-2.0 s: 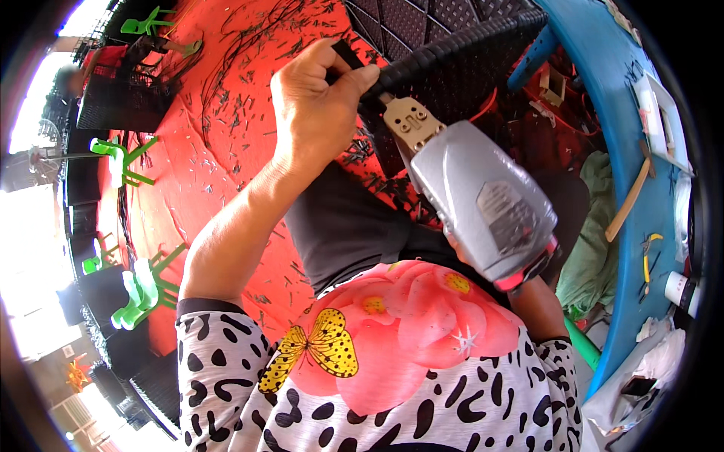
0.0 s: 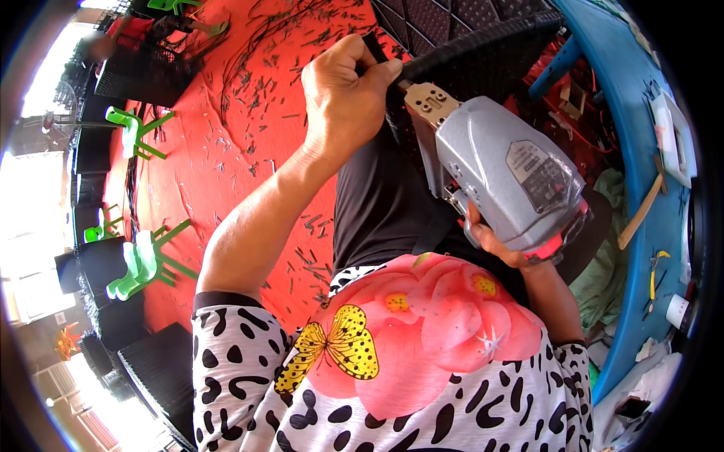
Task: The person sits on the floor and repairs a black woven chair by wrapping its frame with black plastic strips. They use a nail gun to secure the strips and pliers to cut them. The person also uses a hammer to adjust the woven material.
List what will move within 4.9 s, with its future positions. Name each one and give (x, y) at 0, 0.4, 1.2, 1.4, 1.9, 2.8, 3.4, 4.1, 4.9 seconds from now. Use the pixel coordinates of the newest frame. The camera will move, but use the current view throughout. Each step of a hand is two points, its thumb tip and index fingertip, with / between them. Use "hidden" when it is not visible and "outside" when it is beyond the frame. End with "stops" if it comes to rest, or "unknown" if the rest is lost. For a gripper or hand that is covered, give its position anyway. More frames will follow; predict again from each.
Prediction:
gray pneumatic nail gun: (500, 172) (519, 173) (525, 162) (507, 177) (505, 175) (508, 174) (516, 180) (633, 107) (640, 73)
black woven chair: (466, 47) (467, 51) (446, 27) (454, 32) (456, 38) (450, 48) (454, 55) (471, 68) (496, 36)
black plastic strip: (374, 49) (372, 54) (369, 57) (368, 58) (369, 56) (367, 53) (368, 64) (368, 77) hidden
orange air hose: hidden hidden hidden hidden hidden hidden hidden (544, 153) (616, 103)
left hand: (393, 66)/(368, 77) (396, 71)/(369, 82) (396, 76)/(369, 81) (391, 74)/(367, 83) (393, 73)/(368, 84) (392, 73)/(367, 83) (388, 61)/(365, 74) (393, 87)/(374, 82) (356, 115)/(350, 102)
right hand: (484, 210)/(476, 197) (497, 206)/(483, 197) (491, 209)/(485, 192) (497, 195)/(480, 178) (484, 207)/(489, 182) (486, 210)/(483, 200) (487, 229)/(482, 203) (598, 135)/(598, 122) (626, 82)/(636, 74)

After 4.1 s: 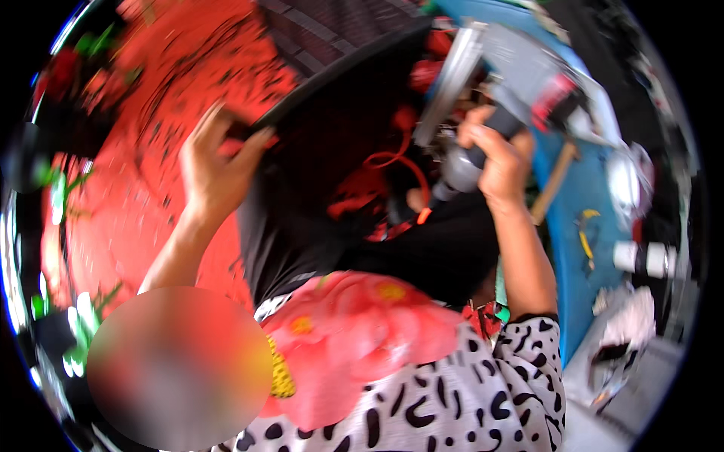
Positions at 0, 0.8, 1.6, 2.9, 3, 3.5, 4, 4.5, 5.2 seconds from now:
gray pneumatic nail gun: (509, 90) (540, 56) (527, 59) stops
yellow-handled cutting pliers: (586, 232) (586, 232) (580, 221) (338, 136) (327, 117) (312, 115) (305, 111) (331, 110) (331, 108)
black woven chair: (339, 96) (372, 57) (346, 78) (320, 82) stops
black plastic strip: (240, 128) hidden hidden (222, 135) stops
orange air hose: (402, 164) (501, 91) (526, 142) stops
left hand: (265, 131)/(249, 130) (239, 162)/(231, 152) (239, 146)/(229, 143) (236, 174)/(191, 143) (238, 151)/(203, 112) (258, 165)/(261, 147) (274, 178)/(278, 162) (269, 185)/(271, 171) (301, 232)/(300, 210)
right hand: (476, 129)/(477, 116) (524, 69)/(536, 59) (581, 247)/(586, 229) (367, 180)/(373, 89) (363, 150)/(370, 72) (356, 124)/(352, 71) (351, 102)/(341, 63) (370, 103)/(365, 63) (368, 106)/(356, 66)

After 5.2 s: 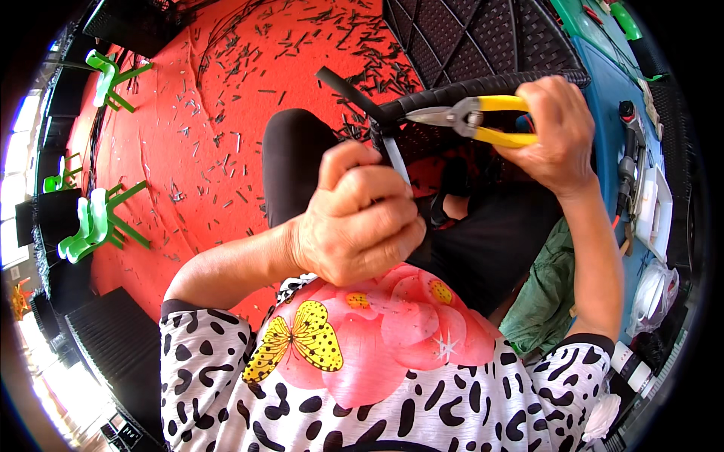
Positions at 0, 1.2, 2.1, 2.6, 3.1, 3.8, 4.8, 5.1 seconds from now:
yellow-handled cutting pliers: (473, 118) (612, 292) stops
black woven chair: (473, 81) (485, 94) (459, 93) (459, 75) (464, 78) (448, 112) (455, 111) (475, 99)
black plastic strip: (350, 93) (377, 89) (378, 72) (378, 77) (379, 75) (390, 74) (374, 67) (381, 69)
left hand: (393, 241)/(408, 222) (382, 113)/(383, 109) (376, 66)/(381, 79) (359, 77)/(371, 82) (390, 160)/(380, 100) (384, 97)/(367, 100) (381, 134)/(369, 82) (391, 137)/(388, 90)
right hand: (501, 130)/(520, 91) (585, 194)/(602, 171) (413, 124)/(431, 82) (384, 105)/(431, 103) (386, 102)/(436, 99) (398, 96)/(422, 97) (401, 75)/(417, 82) (414, 104)/(412, 77)

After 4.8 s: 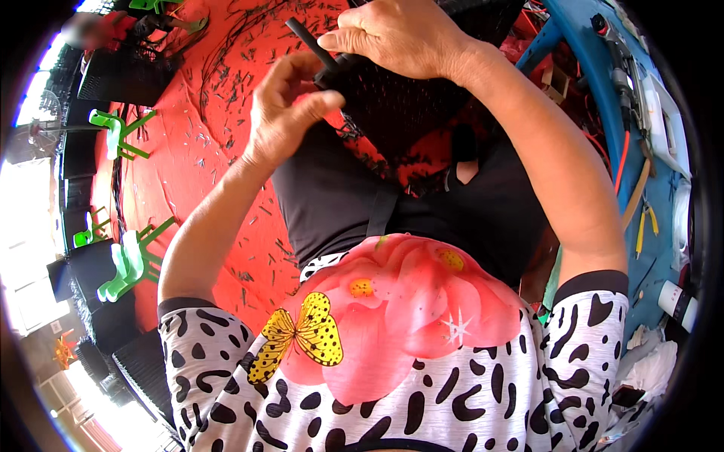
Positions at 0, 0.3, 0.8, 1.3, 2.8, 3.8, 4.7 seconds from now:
black woven chair: (413, 62) (424, 43) (414, 42) (403, 39) (398, 32) (403, 43) (396, 41)
left hand: (339, 95)/(321, 59) (353, 98)/(335, 59) (348, 93)/(334, 61) (364, 93)/(339, 60) (302, 66)/(324, 57) (335, 97)/(348, 60) (356, 60)/(358, 64)
right hand: (329, 38)/(359, 44) (347, 56)/(345, 39) (344, 84)/(340, 55) (331, 56)/(339, 48) (373, 60)/(353, 39) (354, 75)/(364, 46) (365, 67)/(359, 33)

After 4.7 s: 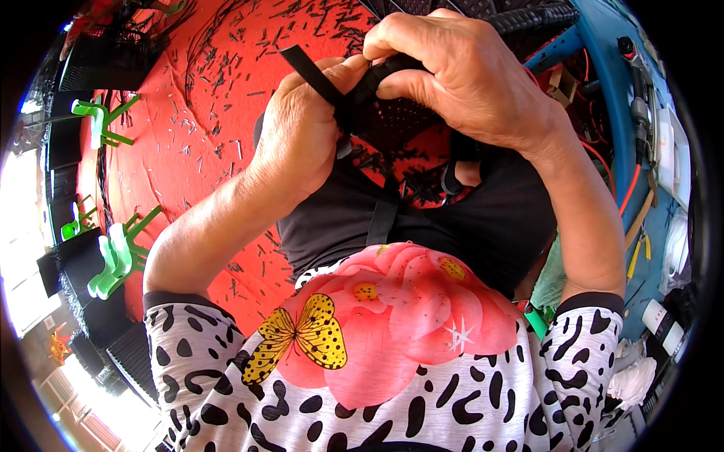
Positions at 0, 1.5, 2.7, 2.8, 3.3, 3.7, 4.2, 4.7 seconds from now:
black woven chair: (430, 62) (437, 61) (434, 64) (434, 65) (451, 58) (448, 57) stops
left hand: (377, 84)/(374, 81) (373, 62)/(382, 75) (362, 51)/(380, 58) (361, 53)/(378, 62) (345, 40)/(379, 64) (363, 47)/(375, 42) (377, 47)/(391, 60) (380, 65)/(375, 84)
right hand: (386, 92)/(386, 50) (411, 87)/(424, 48) (395, 87)/(417, 48) (405, 79)/(418, 40) (397, 151)/(404, 96) (386, 164)/(409, 89) (399, 153)/(399, 99) (387, 166)/(392, 101)

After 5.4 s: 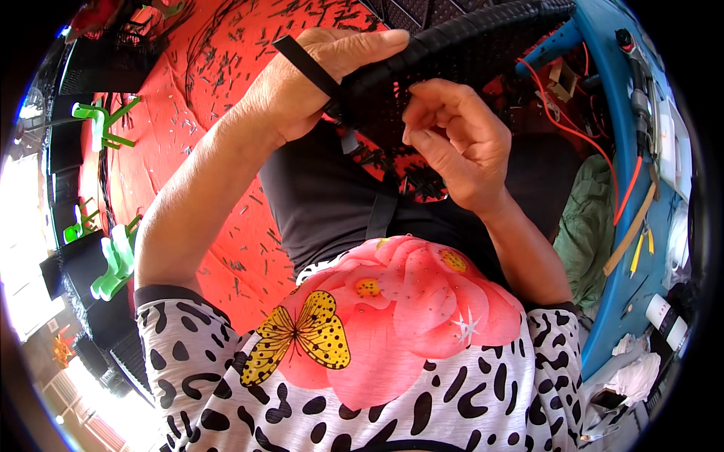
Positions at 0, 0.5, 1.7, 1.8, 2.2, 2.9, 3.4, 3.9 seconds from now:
black woven chair: (443, 51) (444, 51) (447, 53) (447, 53) (450, 48) (445, 61) (441, 66) (443, 69)
left hand: (380, 27)/(398, 67) (375, 51)/(391, 62) (371, 63)/(387, 67) (368, 64)/(388, 64) (406, 39)/(412, 58) (412, 38)/(412, 60) (427, 38)/(427, 62) (431, 24)/(437, 52)
right hand: (411, 136)/(413, 89) (423, 104)/(423, 75) (379, 150)/(411, 66) (376, 153)/(408, 68) (386, 148)/(425, 60) (398, 153)/(418, 89) (412, 150)/(428, 96) (420, 155)/(436, 102)

